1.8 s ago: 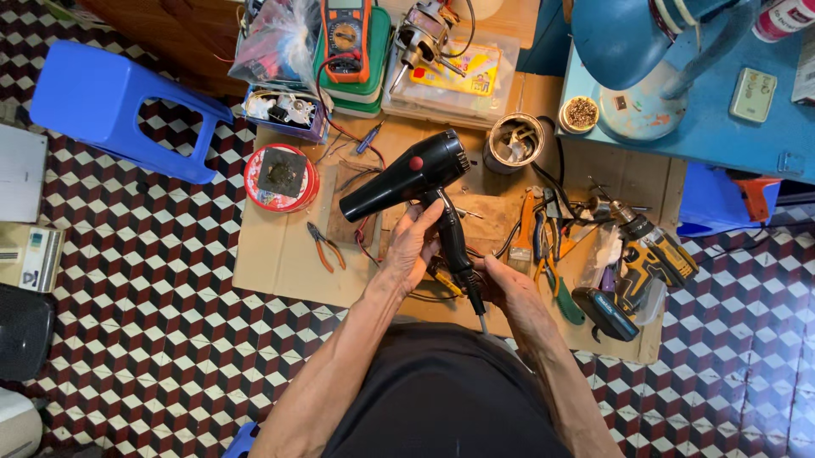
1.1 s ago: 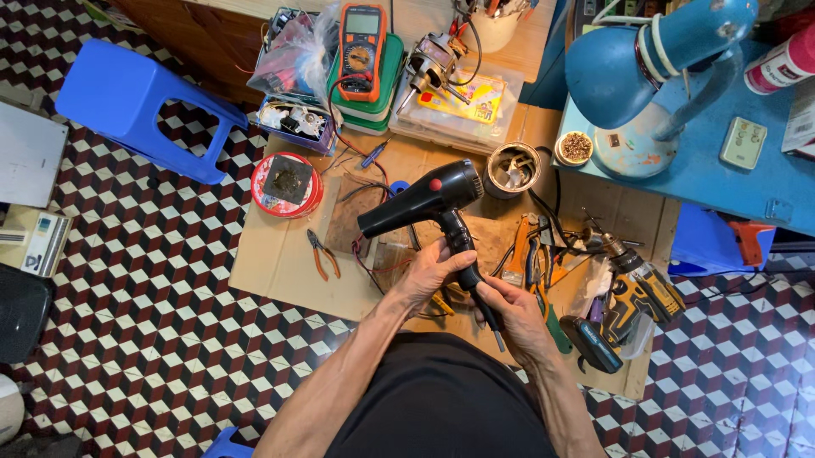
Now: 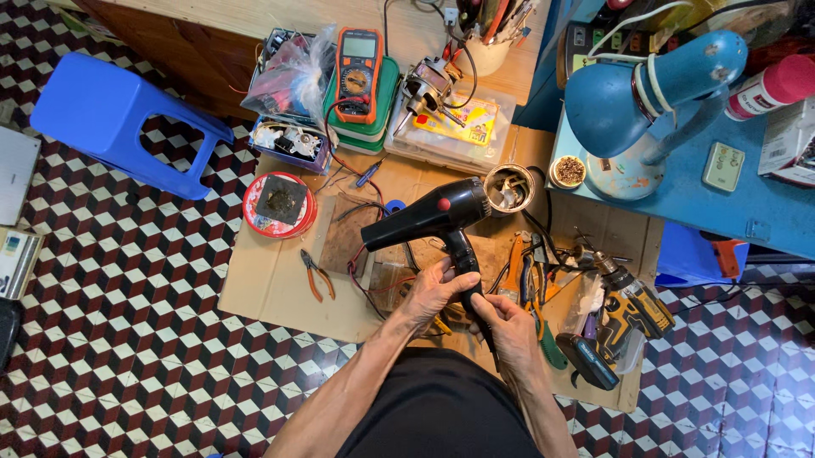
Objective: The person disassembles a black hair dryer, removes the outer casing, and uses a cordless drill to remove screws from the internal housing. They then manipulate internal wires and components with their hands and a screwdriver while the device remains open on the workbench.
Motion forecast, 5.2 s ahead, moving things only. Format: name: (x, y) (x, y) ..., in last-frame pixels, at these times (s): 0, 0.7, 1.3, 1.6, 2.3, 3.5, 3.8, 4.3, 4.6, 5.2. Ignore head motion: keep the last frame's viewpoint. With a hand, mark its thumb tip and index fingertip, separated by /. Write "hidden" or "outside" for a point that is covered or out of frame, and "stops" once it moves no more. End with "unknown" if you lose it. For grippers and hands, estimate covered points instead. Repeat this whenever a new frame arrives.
black hair dryer body: (433, 216) (430, 223) (453, 228) (443, 231) (439, 221) (431, 219) (429, 216) (426, 215) (413, 212) (412, 209)
black hair dryer rear casing: (476, 205) (473, 211) (506, 224) (496, 228) (475, 232) (458, 230) (464, 230) (464, 228) (453, 230) (449, 231)
black ribbed cord sleeve: (489, 338) (484, 344) (474, 359) (457, 361) (444, 335) (437, 326) (434, 321) (412, 316) (392, 304) hidden
left hand: (474, 277)/(473, 266) (470, 285)/(468, 272) (482, 308)/(485, 286) (468, 313)/(475, 286) (421, 209)/(459, 223) (413, 204)/(443, 218) (417, 201)/(447, 214) (413, 201)/(433, 214) (407, 203)/(422, 215) (406, 203)/(425, 210)
right hand: (479, 299)/(473, 300) (483, 304)/(473, 305) (498, 215)/(496, 213) (485, 223)/(497, 214) (446, 227)/(496, 210) (435, 226)/(482, 202) (446, 227)/(483, 207) (447, 236)/(479, 211) (456, 238)/(470, 222) (449, 254)/(469, 218)

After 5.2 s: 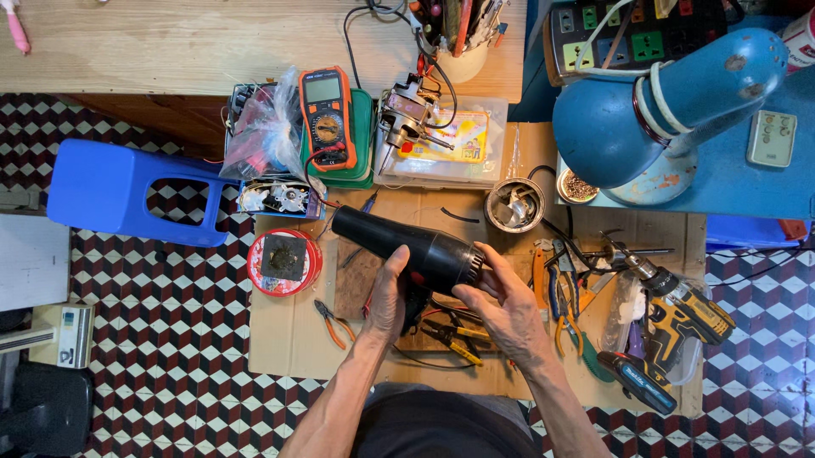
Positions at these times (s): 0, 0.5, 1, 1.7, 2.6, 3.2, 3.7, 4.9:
black hair dryer body: (410, 251) (403, 255) (423, 250) (398, 237) (422, 264) (418, 266) (415, 264) (394, 254)
black hair dryer rear casing: (456, 267) (458, 281) (473, 280) (492, 296) (551, 290) (538, 285) (531, 287) (764, 145)
left hand: (401, 249)/(426, 244) (405, 259)/(422, 256) (424, 244)/(436, 251) (369, 208)/(401, 207) (382, 231)/(426, 240) (378, 235)/(421, 244) (379, 236)/(419, 248) (362, 224)/(398, 231)
right hand: (459, 296)/(476, 245) (450, 314)/(471, 257) (443, 306)/(479, 253) (508, 307)/(507, 267) (583, 264)/(528, 262) (579, 265)/(524, 263) (574, 270)/(529, 265) (714, 151)/(796, 117)

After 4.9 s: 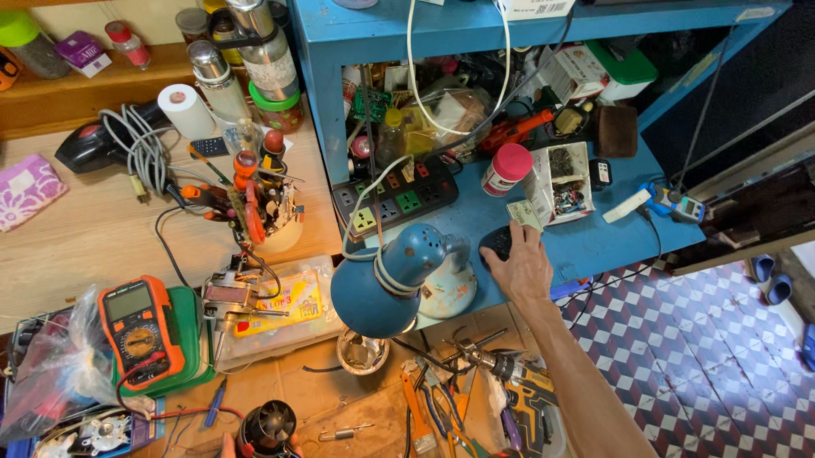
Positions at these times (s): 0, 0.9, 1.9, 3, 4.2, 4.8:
black hair dryer body: (270, 430) (273, 416) (294, 379) (264, 396) (256, 404) (261, 403)
black hair dryer rear casing: (498, 247) hidden (481, 254) stops
black ribbed cord sleeve: hidden outside (371, 436) (366, 423) (367, 425) (370, 431)
left hand: (224, 411)/(270, 401) (218, 414)/(278, 386) (292, 393)/(318, 379) (299, 402)/(300, 396) (292, 408)/(291, 404) (299, 414)/(295, 401)
right hand: (482, 253)/(513, 221) outside/(358, 440) (351, 440)/(352, 409) (385, 435)/(383, 423) (382, 440)/(381, 422) (362, 441)/(358, 438)

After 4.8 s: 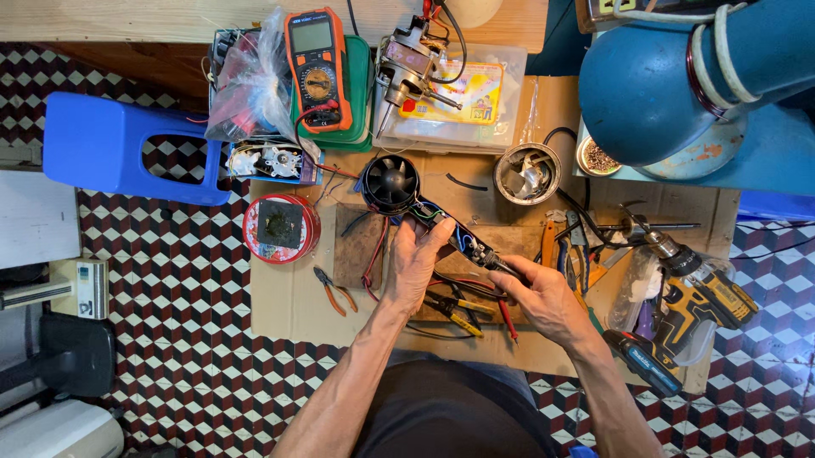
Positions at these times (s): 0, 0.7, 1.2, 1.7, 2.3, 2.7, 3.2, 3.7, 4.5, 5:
black hair dryer body: (409, 200) (416, 197) (419, 199) (424, 199) (413, 203) (415, 200) (364, 188) (376, 204) (390, 211) (396, 214)
black ribbed cord sleeve: (507, 270) (508, 275) (504, 277) (494, 279) (497, 275) (489, 286) (523, 293) (511, 263) stops
left hand: (447, 226)/(441, 211) (455, 227)/(454, 209) (456, 231)/(452, 212) (463, 232)/(456, 212) (456, 227)/(451, 217) (463, 232)/(455, 213) (402, 208)/(398, 198) (412, 223)/(410, 216) (422, 234)/(425, 224) (427, 238)/(433, 227)
right hand: (496, 276)/(489, 269) (506, 282)/(497, 268) (502, 286)/(498, 277) (503, 282)/(509, 275) (508, 282)/(504, 270) (497, 292)/(518, 298) (526, 297)/(529, 292) (532, 280)/(546, 259) (530, 283)/(535, 268) (502, 289)/(506, 266)

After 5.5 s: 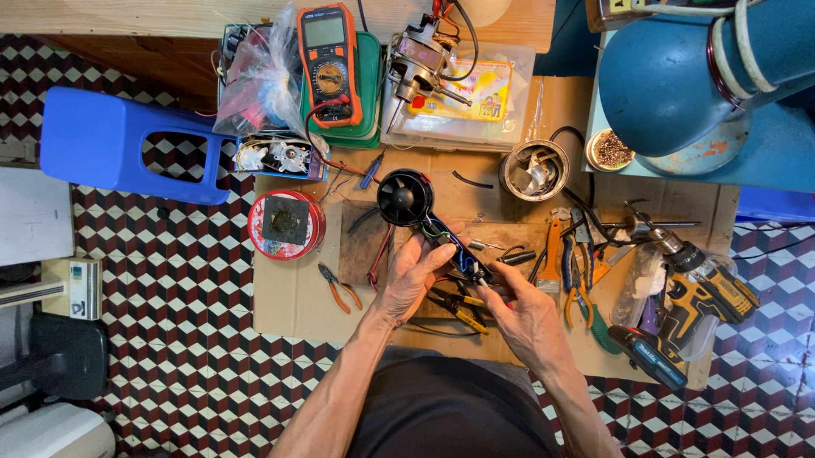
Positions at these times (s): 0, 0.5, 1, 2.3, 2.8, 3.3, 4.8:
black hair dryer body: (420, 215) (424, 219) (426, 222) (429, 229) (431, 232) (434, 231) (437, 237)
left hand: (446, 248)/(453, 223) (450, 253)/(456, 225) (457, 259)/(457, 230) (460, 264)/(458, 248) (458, 269)/(460, 251) (456, 267)/(461, 253) (463, 274)/(461, 257)
right hand: (485, 295)/(491, 267) (487, 294)/(497, 266) (468, 273)/(484, 261) (482, 265)/(478, 265) (489, 265)/(479, 265) (492, 267)/(483, 267) (490, 286)/(496, 275)

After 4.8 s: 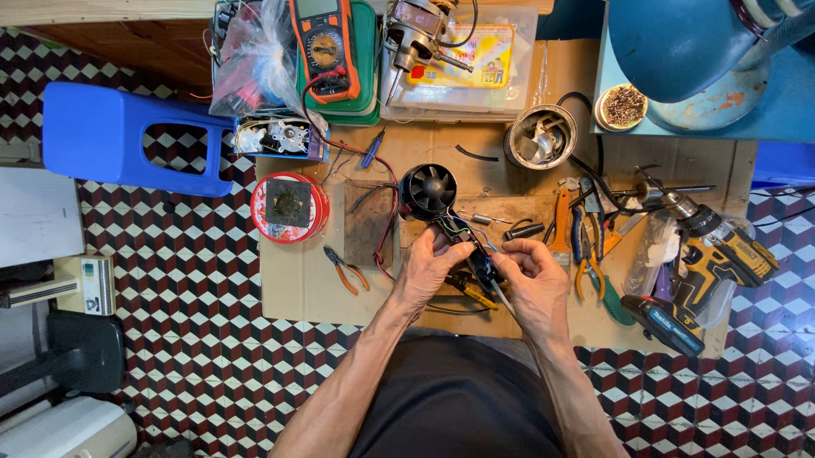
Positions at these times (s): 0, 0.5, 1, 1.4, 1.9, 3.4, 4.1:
black hair dryer body: (441, 210) (437, 211) (435, 211) (436, 211) (436, 211) (413, 203) (387, 193)
yellow and black cordless drill: (712, 261) (712, 261) (712, 261) (712, 261) (712, 261) (712, 261) (692, 234)
left hand: (468, 245)/(466, 229) (461, 245)/(464, 233) (462, 249)/(470, 231) (464, 248)/(468, 233) (462, 245)/(465, 229) (441, 223)/(447, 218) (427, 198)/(414, 189)
right hand: (497, 257)/(503, 246) (500, 259)/(508, 242) (503, 255)/(510, 240) (502, 256)/(508, 239) (500, 254)/(504, 240) (735, 333)/(724, 327) (665, 232)/(667, 232)

